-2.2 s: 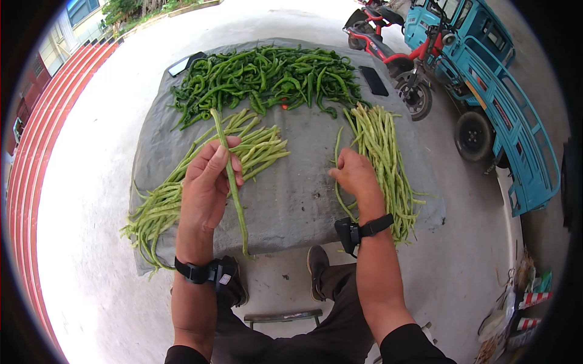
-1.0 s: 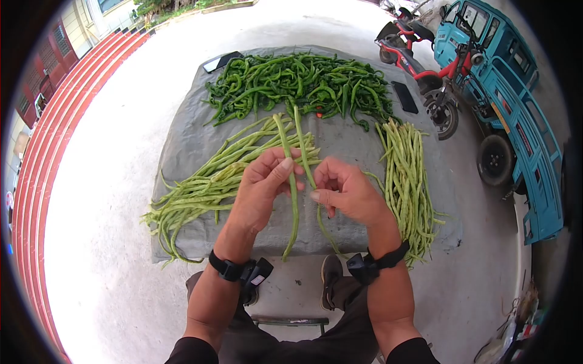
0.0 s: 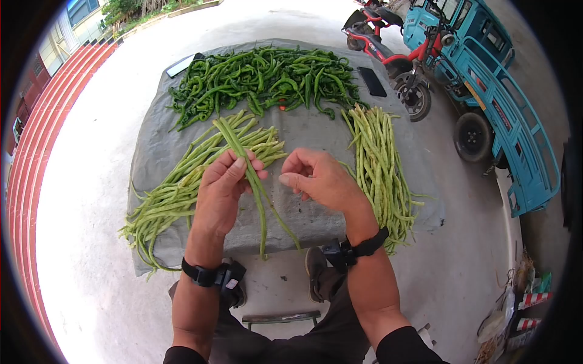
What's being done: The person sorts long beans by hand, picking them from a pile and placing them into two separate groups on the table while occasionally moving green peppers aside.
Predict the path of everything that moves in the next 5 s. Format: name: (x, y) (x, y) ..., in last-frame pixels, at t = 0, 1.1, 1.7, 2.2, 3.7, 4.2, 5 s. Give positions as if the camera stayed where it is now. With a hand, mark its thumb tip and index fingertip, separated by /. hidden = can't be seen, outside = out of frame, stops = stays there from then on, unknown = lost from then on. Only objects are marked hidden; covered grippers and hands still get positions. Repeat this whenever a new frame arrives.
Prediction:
bunch of long green beans: (254, 182) (252, 182) (254, 183) (254, 180) (246, 180) (238, 181) (229, 180)
long green bean: hidden (375, 155) (358, 137) (268, 176) hidden hidden hidden
left hand: (241, 158)/(253, 155) (240, 158)/(255, 153) (243, 158)/(256, 154) (240, 157)/(253, 155) (229, 158)/(241, 148) (217, 157)/(230, 146) (210, 150)/(225, 144)
right hand: (284, 181)/(290, 177) (376, 146)/(380, 143) (351, 140)/(361, 135) (268, 186)/(277, 176) (249, 203)/(250, 195) (241, 201)/(232, 191) (236, 194)/(234, 208)

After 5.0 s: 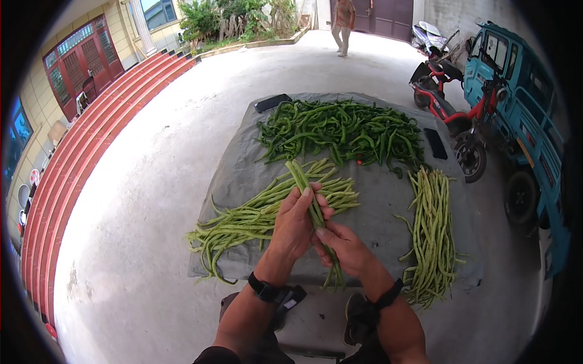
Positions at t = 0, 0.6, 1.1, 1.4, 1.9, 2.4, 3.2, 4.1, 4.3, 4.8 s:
long pale green bean: hidden hidden hidden hidden (434, 222) (442, 224) (448, 220) (338, 228) (334, 228) hidden
left hand: (307, 190)/(318, 187) (310, 189)/(324, 187) (307, 188)/(321, 188) (311, 190)/(326, 189) (315, 192)/(329, 191) (317, 190)/(331, 191) (319, 192)/(333, 194) (318, 195)/(332, 194) (314, 195)/(327, 193) (294, 184)/(307, 179)
right hand: (320, 229)/(314, 240) (321, 224)/(315, 236) (423, 203)/(430, 201) (432, 217)/(443, 212) (432, 222)/(440, 217) (442, 216)/(448, 215) (449, 209)/(450, 211) (342, 237)/(349, 230) (337, 237)/(345, 231) (326, 256)/(333, 246)

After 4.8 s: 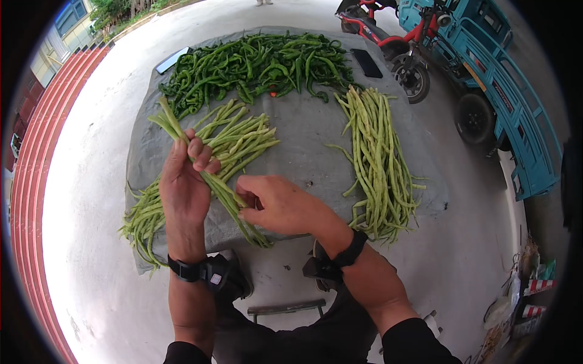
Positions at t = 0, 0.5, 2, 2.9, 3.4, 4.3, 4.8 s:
bunch of long green beans: (211, 178) (201, 185) (255, 174) (275, 174) (280, 171) (319, 151) (259, 136)
left hand: (178, 141)/(192, 130) (167, 141)/(180, 130) (255, 173)/(271, 179) (271, 178)/(280, 189) (276, 176)/(286, 191) (268, 218)/(264, 207) (177, 197)/(170, 172)
right hand: (244, 216)/(249, 202) (246, 238)/(254, 226) (253, 160)/(247, 149) (285, 139)/(286, 132) (285, 145)/(281, 138) (417, 94)/(405, 87) (393, 90)/(382, 85)

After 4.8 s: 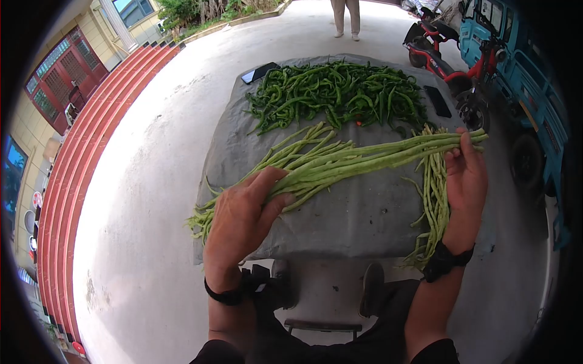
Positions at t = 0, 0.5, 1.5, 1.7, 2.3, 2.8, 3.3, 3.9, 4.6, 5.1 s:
bunch of long green beans: (360, 161) (298, 158) (283, 171) (284, 171) (309, 160) (309, 160) (309, 160) (309, 160) hidden hidden
curved yellow-green long bean: hidden hidden hidden hidden hidden hidden (456, 190) (465, 181) (335, 193) (316, 197)
left hand: (284, 201)/(283, 178) (219, 180)/(223, 163) (217, 193)/(222, 180) (229, 179)/(231, 168) (272, 180)/(273, 167) (290, 175)/(291, 163) (300, 175)/(301, 164) (302, 175)/(303, 164) (311, 163)/(325, 162) (290, 157)/(299, 161)
right hand: (467, 137)/(458, 130) (399, 132)/(389, 129) (342, 142)/(338, 142) (343, 143)/(340, 138) (364, 152)/(362, 145) (467, 164)/(469, 161) (456, 175)/(463, 173) (461, 163)/(467, 159) (340, 205)/(339, 189) (325, 224)/(323, 220)

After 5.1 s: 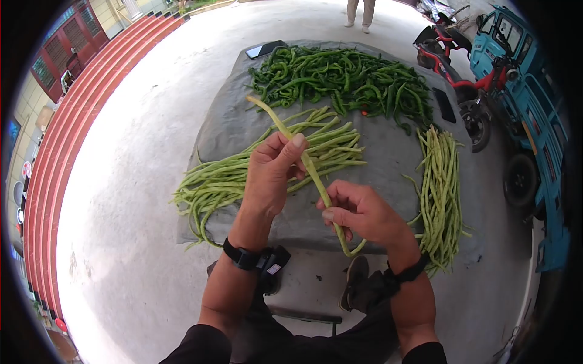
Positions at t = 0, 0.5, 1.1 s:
curved yellow-green long bean: (319, 185) (314, 199) (326, 198)
left hand: (296, 137)/(304, 143) (300, 139)/(309, 136) (319, 147)/(322, 152)
right hand: (326, 215)/(323, 210) (390, 175)/(395, 173) (445, 180)/(453, 184)

